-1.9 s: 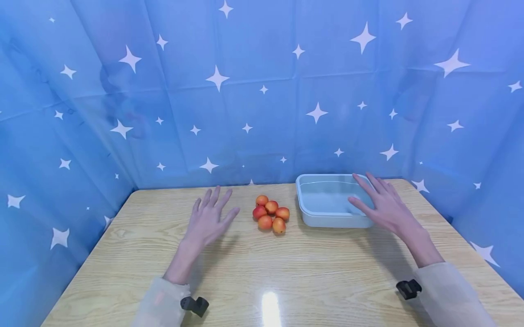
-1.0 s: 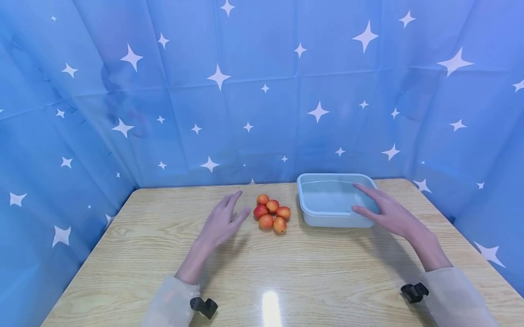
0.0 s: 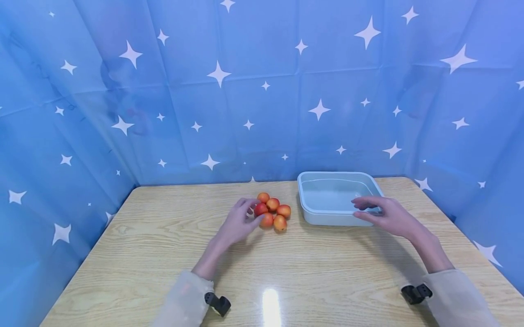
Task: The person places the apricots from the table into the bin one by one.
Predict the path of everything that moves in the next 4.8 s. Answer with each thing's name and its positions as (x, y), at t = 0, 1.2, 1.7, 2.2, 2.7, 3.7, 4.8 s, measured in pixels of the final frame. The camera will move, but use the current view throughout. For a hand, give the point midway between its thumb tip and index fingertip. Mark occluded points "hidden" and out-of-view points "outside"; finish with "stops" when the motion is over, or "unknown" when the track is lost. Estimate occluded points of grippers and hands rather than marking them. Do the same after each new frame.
orange-red apricot: (266, 220) (264, 220) (264, 219) (264, 214) (265, 210) (287, 196) (313, 198)
left hand: (269, 211) (276, 220) (276, 219) (275, 216) (278, 209) (297, 196) (322, 198)

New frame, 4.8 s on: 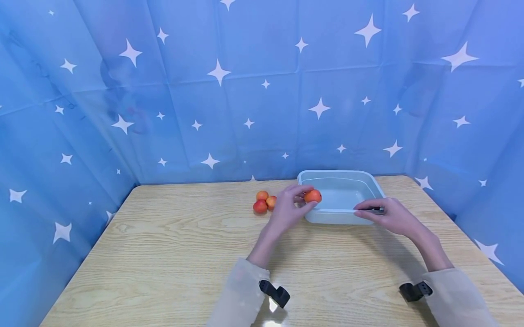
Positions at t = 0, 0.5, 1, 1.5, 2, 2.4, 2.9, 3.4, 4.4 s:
left hand: (323, 196) (323, 196) (317, 194) (305, 199) (297, 205) (291, 212) (291, 220) (289, 222) (292, 214)

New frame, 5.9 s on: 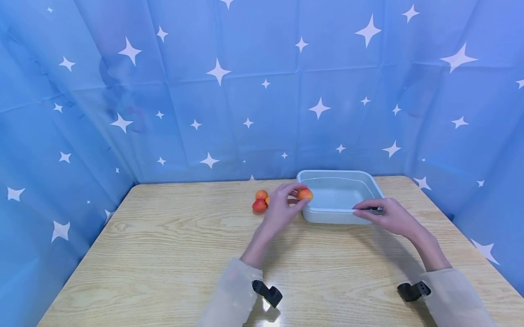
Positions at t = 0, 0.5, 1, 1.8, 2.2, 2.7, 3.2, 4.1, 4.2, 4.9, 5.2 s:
yellow-orange apricot: (305, 195) (312, 195) (347, 192) stops
left hand: (315, 194) (322, 195) (324, 194) (320, 195) (310, 195) (297, 194) (283, 190) (270, 199) (270, 200) stops

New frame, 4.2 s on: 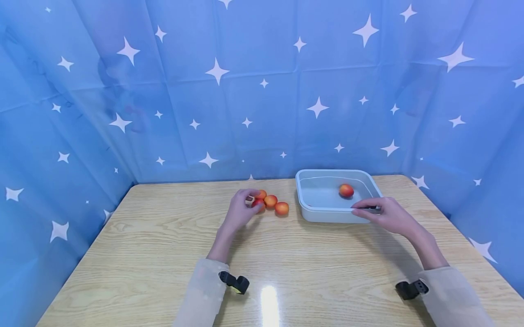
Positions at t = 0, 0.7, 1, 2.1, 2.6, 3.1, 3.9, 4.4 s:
deep red apricot: (258, 205) (258, 205) (258, 205) (264, 194) (278, 190) (289, 188) (313, 194) (347, 208)
left hand: (269, 200) (269, 204) (269, 204) (274, 194) (286, 189) (297, 188) (322, 193) (325, 193)

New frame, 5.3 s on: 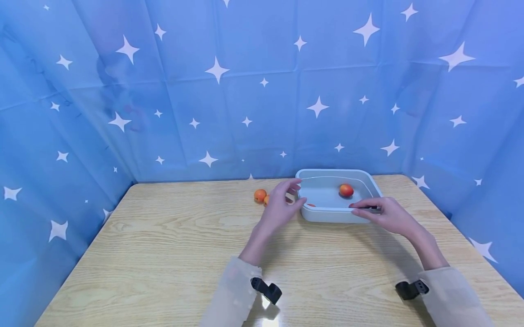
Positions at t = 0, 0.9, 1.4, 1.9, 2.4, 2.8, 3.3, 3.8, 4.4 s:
orange apricot with red blush: (281, 208) (281, 208) (281, 208) (281, 209) (279, 213) (281, 209) (285, 201) (295, 195) (310, 192)
left hand: (311, 190) (298, 197) (294, 202) (293, 208) (291, 213) (291, 209) (295, 201) (304, 194) (319, 192)

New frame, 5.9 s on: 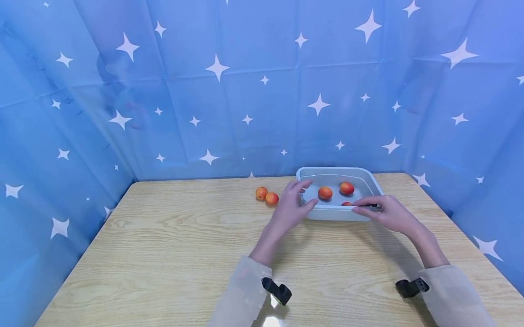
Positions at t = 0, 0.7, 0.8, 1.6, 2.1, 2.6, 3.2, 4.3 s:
orange apricot with red blush: (272, 199) (272, 199) (272, 199) (272, 199) (269, 202) (268, 205) (271, 201) (288, 189)
left hand: (322, 191) (302, 192) (299, 192) (286, 199) (280, 202) (279, 204) (283, 201) (302, 189)

